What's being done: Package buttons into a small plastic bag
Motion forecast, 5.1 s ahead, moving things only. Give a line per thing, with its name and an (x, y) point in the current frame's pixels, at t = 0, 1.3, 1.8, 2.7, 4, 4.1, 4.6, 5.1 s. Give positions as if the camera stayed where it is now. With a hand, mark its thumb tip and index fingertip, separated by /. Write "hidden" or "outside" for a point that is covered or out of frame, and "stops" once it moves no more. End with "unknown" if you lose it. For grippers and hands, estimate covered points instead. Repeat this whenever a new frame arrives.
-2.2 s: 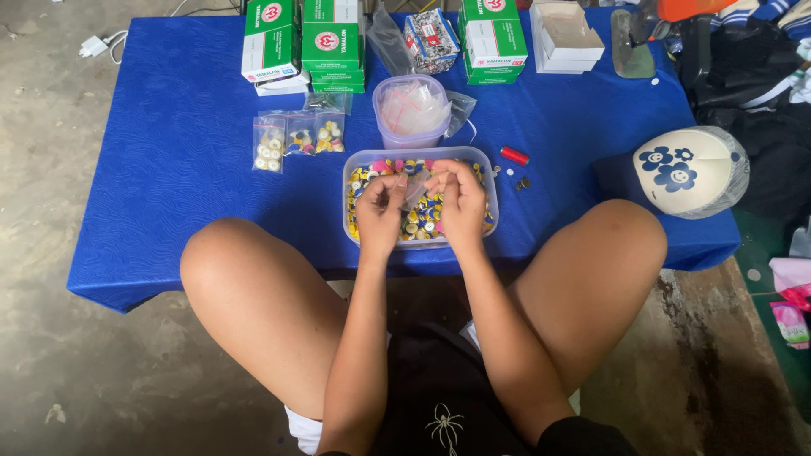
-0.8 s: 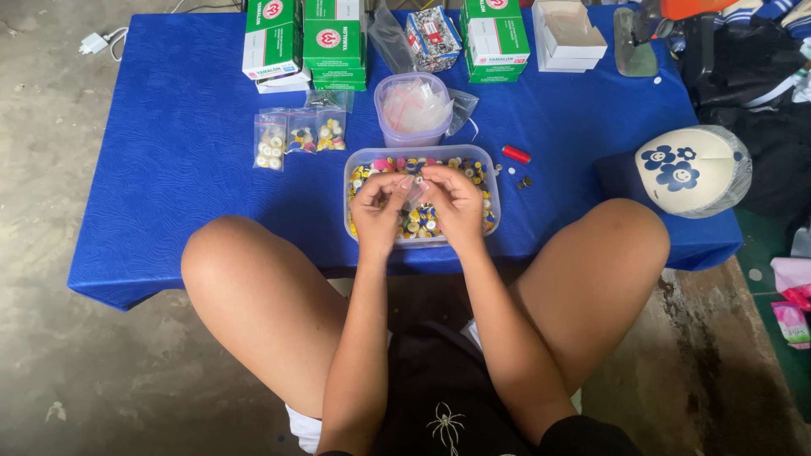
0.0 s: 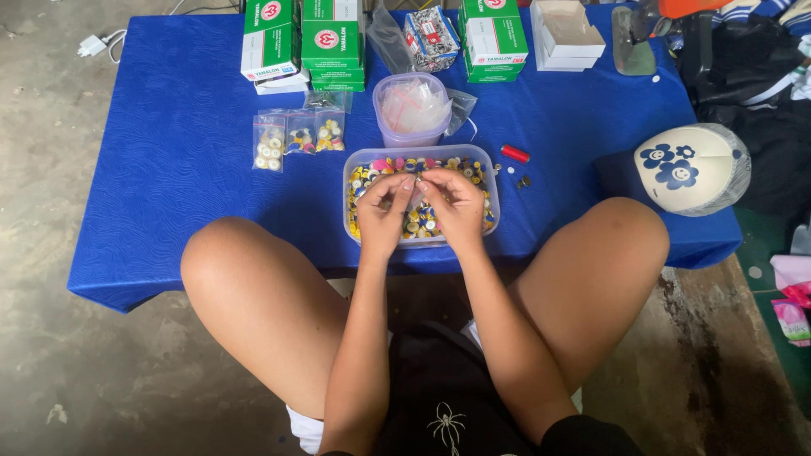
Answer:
small clear zip bag: (416, 193) (418, 186) (423, 192) (417, 192) (431, 204) (431, 205) (434, 211) (416, 197)
left hand: (414, 180)/(418, 176) (411, 182)/(413, 165) (428, 188)/(424, 171) (417, 180)/(418, 174) (449, 213)/(435, 196) (451, 217)/(439, 198) (448, 224)/(441, 201) (424, 196)/(418, 184)
right hand: (421, 182)/(423, 173) (426, 181)/(424, 178) (437, 173)/(423, 185) (422, 187)/(418, 180) (513, 160)/(514, 156) (511, 166)/(511, 163) (515, 174)/(520, 172) (427, 185)/(430, 182)

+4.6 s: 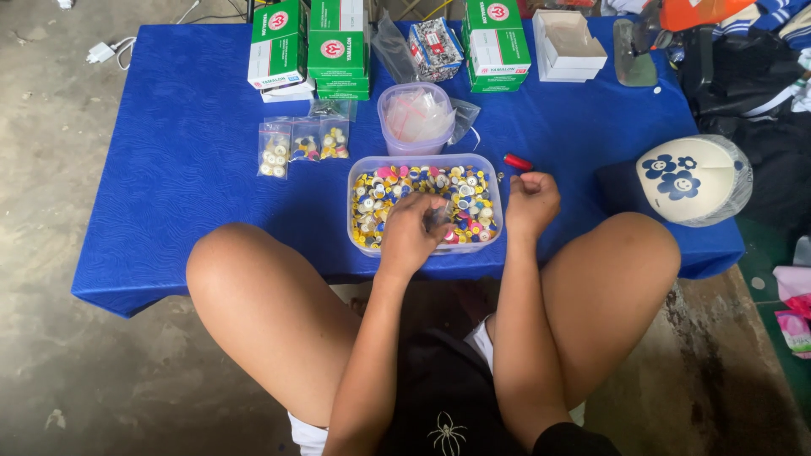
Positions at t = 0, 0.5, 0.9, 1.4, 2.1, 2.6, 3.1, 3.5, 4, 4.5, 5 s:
small clear zip bag: (437, 217) (419, 202) (423, 204) (425, 198) (439, 203) (443, 200) (434, 200) (424, 199) (424, 198) (357, 195) (361, 196)
left hand: (451, 230)/(444, 207) (427, 202)/(422, 190) (434, 202)/(430, 190) (419, 200)/(415, 188) (463, 218)/(443, 173) (466, 222)/(440, 173) (457, 213)/(435, 173) (446, 207)/(427, 174) (444, 206)/(427, 176) (329, 189)/(356, 163) (338, 186)/(361, 162)
right hand: (517, 181)/(523, 178) (431, 190)/(434, 188) (433, 191)/(428, 193) (439, 192)/(434, 193) (450, 186)/(448, 192) (464, 182)/(458, 186) (447, 184)/(441, 188) (425, 193)/(431, 194) (438, 185)/(440, 189) (410, 225)/(421, 185) (427, 198)/(427, 181)

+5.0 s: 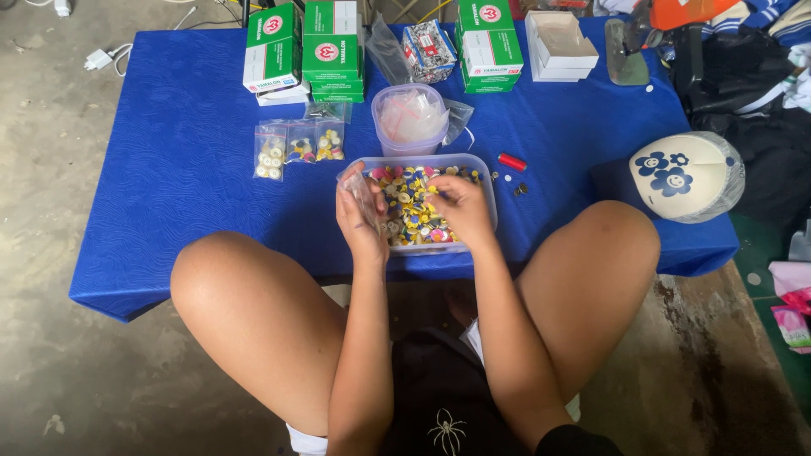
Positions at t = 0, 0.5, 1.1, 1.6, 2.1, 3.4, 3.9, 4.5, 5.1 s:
small clear zip bag: (360, 198) (412, 195) (431, 202) (431, 206) (432, 204) (401, 196) (428, 171) (434, 178) (432, 178)
small bunch of colored buttons: (435, 191) (454, 190) (455, 185) (453, 188) hidden hidden (427, 193) (425, 195) (433, 193)
left hand: (337, 188)/(360, 164) (435, 197)/(413, 173) (453, 212)/(429, 186) (453, 213)/(433, 189) (452, 213)/(435, 183) (415, 186)/(400, 178) (424, 190)/(406, 174) (427, 199)/(418, 189) (428, 196)/(420, 178)
right hand: (426, 199)/(425, 182) (458, 172)/(453, 164) (465, 167)/(455, 159) (472, 168)/(451, 155) (491, 169)/(448, 158) (423, 205)/(420, 174) (414, 200)/(414, 186) (414, 209)/(411, 191) (422, 204)/(428, 179)

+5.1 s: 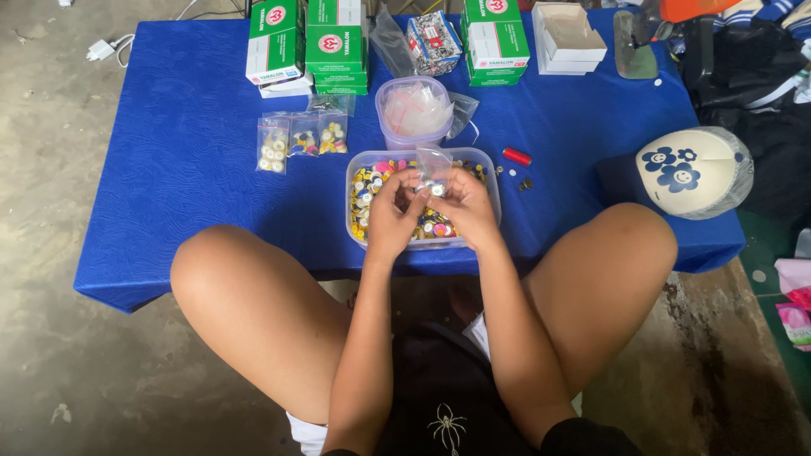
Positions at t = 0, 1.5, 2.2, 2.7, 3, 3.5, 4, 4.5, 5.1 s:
small clear zip bag: (433, 174) (431, 169) (433, 176) (428, 171) (427, 177) (418, 177) (422, 185) (427, 179) (397, 178)
small bunch of colored buttons: (435, 189) (433, 190) (433, 192) (428, 187) (428, 189) (420, 189) (423, 192) (427, 184) (399, 184)
left hand: (430, 192)/(422, 173) (428, 198)/(418, 181) (432, 198)/(425, 190) (420, 190)/(423, 188) (422, 195)/(420, 195) (420, 185)/(417, 200) (433, 196)/(418, 202) (430, 196)/(422, 191) (404, 186)/(400, 183)
right hand: (423, 200)/(430, 175) (423, 204)/(424, 178) (423, 200)/(425, 193) (426, 196)/(426, 193) (426, 201)/(433, 197) (427, 196)/(425, 187) (428, 203)/(427, 193) (442, 190)/(435, 187) (421, 210)/(421, 195)

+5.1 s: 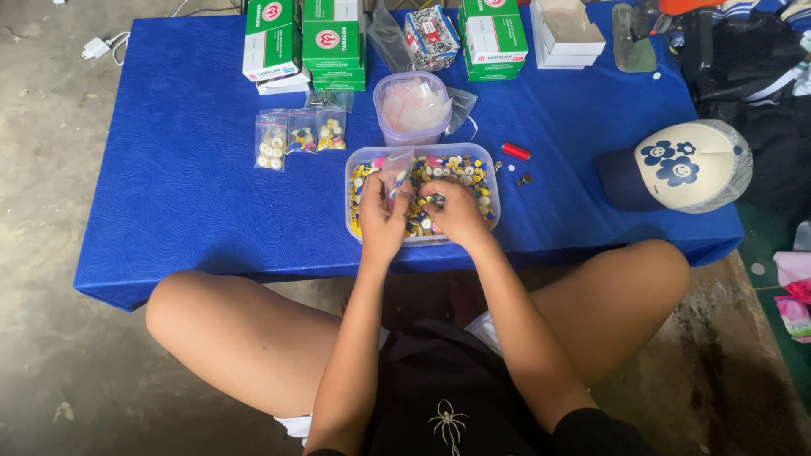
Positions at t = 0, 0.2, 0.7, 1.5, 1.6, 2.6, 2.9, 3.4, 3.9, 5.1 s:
small clear zip bag: (397, 175) (383, 166) (379, 171) (402, 175) (402, 175) (420, 190) (422, 193) (423, 193) (422, 192) (432, 169)
small bunch of colored buttons: hidden (435, 194) (453, 189) (457, 194) (457, 193) (459, 162) (450, 170) (448, 168) (453, 177) (427, 182)
left hand: (403, 183)/(399, 180) (401, 177)/(397, 177) (391, 176)/(389, 161) (417, 179)/(407, 156) (417, 180)/(406, 156) (445, 199)/(422, 179) (444, 203)/(425, 182) (445, 201)/(427, 182) (444, 198)/(423, 184) (435, 191)/(426, 189)
right hand: (421, 207)/(420, 192) (423, 200)/(419, 193) (444, 172)/(440, 162) (447, 169)/(440, 164) (446, 169)/(440, 164) (466, 119)/(450, 131) (453, 135)/(437, 147) (456, 136)/(438, 148) (465, 140)/(447, 152) (426, 195)/(434, 176)

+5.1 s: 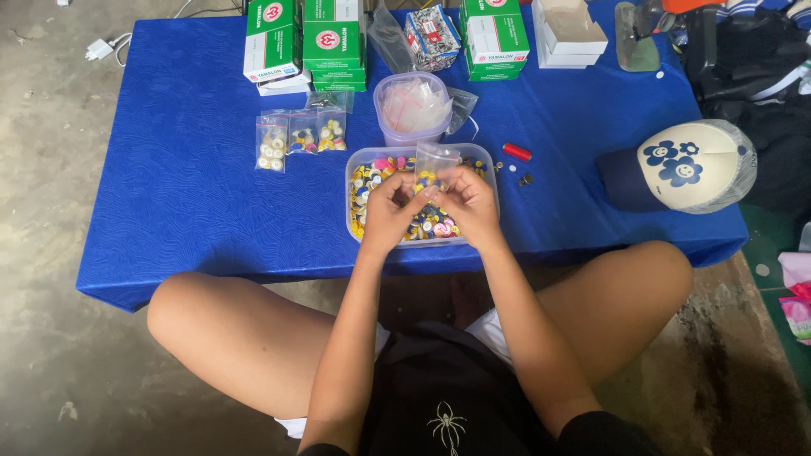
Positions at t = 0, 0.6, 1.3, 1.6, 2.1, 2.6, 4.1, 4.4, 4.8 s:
small clear zip bag: (433, 167) (421, 165) (417, 162) (424, 168) (380, 160) (376, 163) (400, 172) (400, 172) (410, 178)
small bunch of colored buttons: (428, 180) (424, 174) (419, 173) (425, 175) (388, 170) hidden hidden hidden hidden
pinch of white and yellow buttons: hidden hidden hidden hidden hidden (417, 208) (427, 195) (429, 192) (444, 179)
left hand: (436, 190)/(427, 187) (432, 177)/(421, 182) (421, 180)/(409, 193) (421, 176)/(418, 186) (387, 165)/(386, 169) (381, 168)/(376, 160) (404, 171)/(402, 151) (406, 170)/(401, 152) (421, 178)/(411, 155)
right hand: (427, 193)/(435, 174) (424, 195)/(425, 175) (426, 192)/(425, 180) (426, 193)/(427, 184) (429, 193)/(432, 176) (417, 211)/(410, 203) (426, 192)/(425, 184) (427, 192)/(432, 183) (446, 179)/(448, 168)

